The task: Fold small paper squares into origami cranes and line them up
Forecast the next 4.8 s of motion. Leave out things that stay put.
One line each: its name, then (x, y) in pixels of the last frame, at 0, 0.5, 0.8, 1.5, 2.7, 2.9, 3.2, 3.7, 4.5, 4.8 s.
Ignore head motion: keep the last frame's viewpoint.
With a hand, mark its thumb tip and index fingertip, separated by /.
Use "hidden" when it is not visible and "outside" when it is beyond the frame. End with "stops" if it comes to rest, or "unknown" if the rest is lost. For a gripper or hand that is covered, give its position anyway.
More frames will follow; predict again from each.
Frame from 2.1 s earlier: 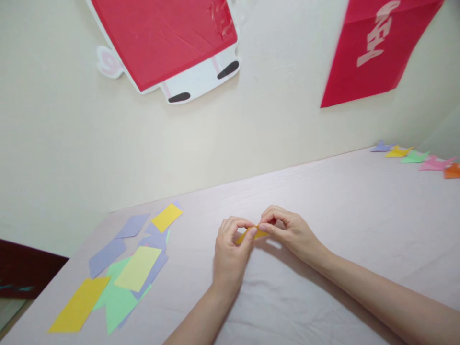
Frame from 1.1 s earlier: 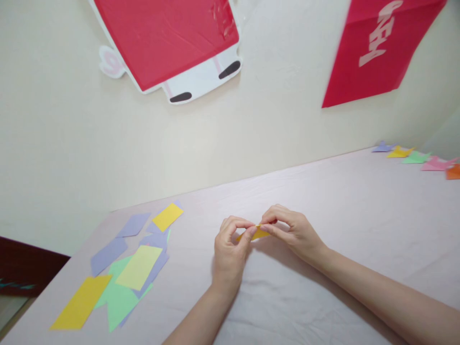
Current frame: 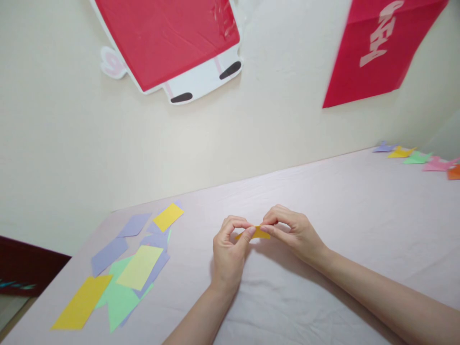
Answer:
folded yellow origami paper: (257, 232) (253, 221) (259, 215) (259, 230) (262, 231) (259, 226) (260, 226) (261, 227) (263, 229) (266, 229)
left hand: (253, 228)/(252, 231) (252, 225)/(253, 231) (255, 226)/(257, 232) (255, 228)/(261, 228) (260, 229)/(258, 229) (267, 232)/(263, 230) (261, 229)/(262, 232) (263, 231)/(260, 242) (263, 231)/(258, 248) (266, 235)/(263, 249)
right hand: (261, 225)/(266, 233) (265, 223)/(266, 229) (258, 235)/(258, 236) (262, 226)/(260, 227) (257, 230)/(261, 233) (259, 225)/(266, 229) (260, 222)/(261, 223) (262, 219)/(265, 226) (262, 221)/(263, 229) (263, 223)/(265, 229)

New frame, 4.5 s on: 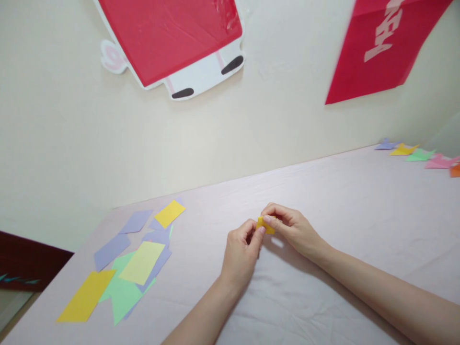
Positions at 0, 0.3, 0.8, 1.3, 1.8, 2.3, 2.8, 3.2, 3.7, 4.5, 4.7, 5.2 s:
folded yellow origami paper: (264, 225) (268, 226) (268, 229) (263, 229) (259, 224) (261, 229) (261, 229) (258, 228) (261, 229) (265, 228) (265, 228) (248, 216)
left hand: (264, 228)/(260, 244) (267, 231)/(264, 244) (268, 230)/(267, 242) (256, 221)/(258, 228) (251, 220)/(254, 227) (254, 220)/(257, 226) (254, 221)/(256, 226) (251, 219)/(253, 225) (252, 219)/(255, 227) (257, 222)/(259, 228) (257, 223)/(259, 229) (237, 212)/(238, 217)
right hand: (264, 217)/(265, 225) (264, 219)/(267, 225) (263, 217)/(262, 221) (263, 217)/(265, 226) (261, 218)/(262, 225) (259, 223)/(262, 229) (260, 225)/(262, 227) (264, 218)/(264, 225) (256, 225)/(260, 232) (258, 225)/(264, 232) stops

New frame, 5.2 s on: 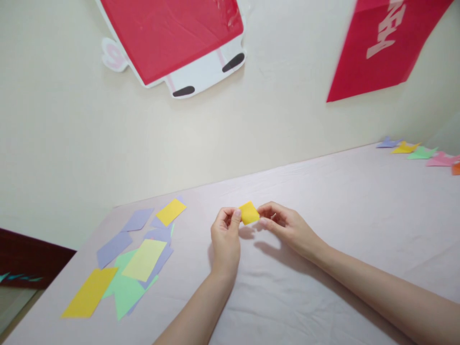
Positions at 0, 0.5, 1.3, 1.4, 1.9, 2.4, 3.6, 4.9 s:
folded yellow origami paper: (249, 214) (262, 213) (261, 218) (263, 219) (264, 227) (263, 230) (265, 241) (262, 240)
left hand: (238, 209)/(239, 215) (250, 217)/(253, 215) (259, 223)/(260, 226) (260, 224)/(261, 227) (262, 225)/(263, 230) (258, 219)/(258, 229) (250, 262)/(265, 257) (258, 269)/(270, 252)
right hand: (260, 220)/(259, 220) (266, 211)/(273, 219) (259, 222)/(262, 222) (259, 222)/(263, 223) (261, 223)/(266, 224) (261, 218)/(264, 228) (271, 237)/(273, 243) (268, 233)/(269, 238)

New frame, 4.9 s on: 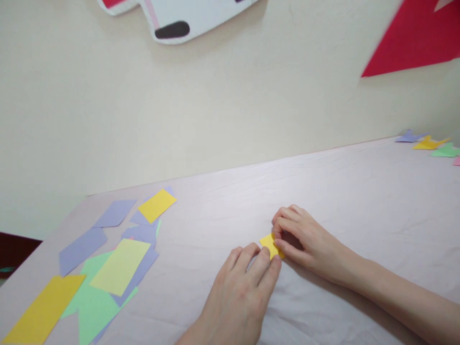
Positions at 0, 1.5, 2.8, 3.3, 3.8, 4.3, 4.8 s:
folded yellow origami paper: (271, 246) (276, 246) (271, 257) stops
left hand: (267, 284)/(281, 262) (260, 283)/(279, 259) (264, 274)/(272, 252) (276, 270)/(273, 270) (264, 261)/(267, 271) (261, 258)/(265, 265) (261, 257)/(265, 264)
right hand: (278, 238)/(280, 245) (287, 234)/(278, 230) (283, 254)/(266, 258) (284, 258)/(279, 258) (276, 250)/(280, 257) stops

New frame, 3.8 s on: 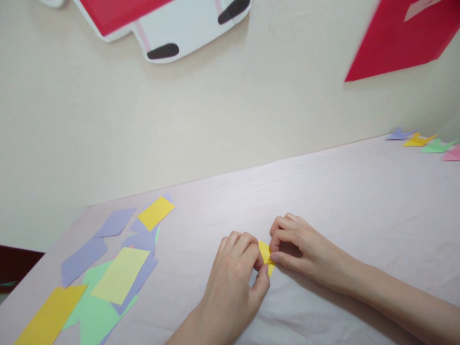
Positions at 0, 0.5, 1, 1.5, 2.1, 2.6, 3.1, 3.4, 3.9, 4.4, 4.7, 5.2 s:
folded yellow origami paper: (267, 257) (265, 257) (266, 257) (263, 256) (265, 256) (265, 256) (265, 256) (265, 258) (262, 253) (265, 257) (268, 245) (271, 251)
left hand: (260, 264)/(263, 274) (258, 260)/(261, 267) (257, 260)/(262, 267) (255, 262)/(261, 259) (255, 262)/(263, 260) (256, 261)/(263, 259) (259, 262)/(263, 259) (252, 268)/(262, 256) (262, 263)/(261, 247) (262, 260)/(263, 256) (256, 260)/(270, 246) (254, 253)/(269, 252)
right hand: (272, 252)/(275, 259) (273, 251)/(275, 259) (270, 251)/(275, 258) (271, 254)/(275, 257) (281, 252)/(271, 253) (276, 251)/(269, 252) (275, 253)/(269, 254) (278, 253)/(269, 253) (274, 255)/(265, 243) (269, 259)/(271, 264) (275, 247)/(274, 254) (284, 240)/(274, 250)

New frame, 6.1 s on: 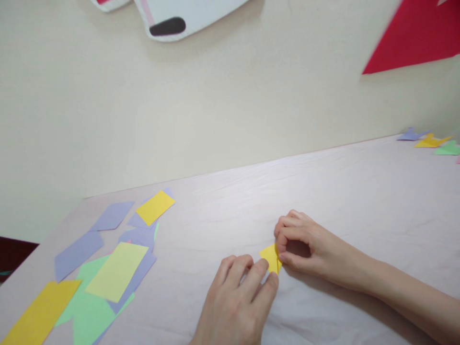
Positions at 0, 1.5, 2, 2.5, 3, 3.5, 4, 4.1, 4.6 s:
folded yellow origami paper: (271, 258) (272, 256) (276, 256) (276, 258) (275, 260) (271, 269) (271, 263) (268, 262) (267, 264)
left hand: (271, 292)/(278, 279) (275, 291)/(280, 271) (277, 297)/(279, 273) (274, 294)/(278, 267) (264, 294)/(274, 265) (265, 284)/(273, 263) (263, 270)/(269, 279) (260, 268)/(265, 280) (257, 266)/(261, 274)
right hand: (282, 252)/(287, 261) (287, 259)/(276, 248) (297, 250)/(277, 247) (292, 252)/(279, 246) (291, 274)/(273, 243) (284, 256)/(274, 263) (283, 263)/(276, 267) (277, 262)/(276, 267) (276, 258)/(278, 267)

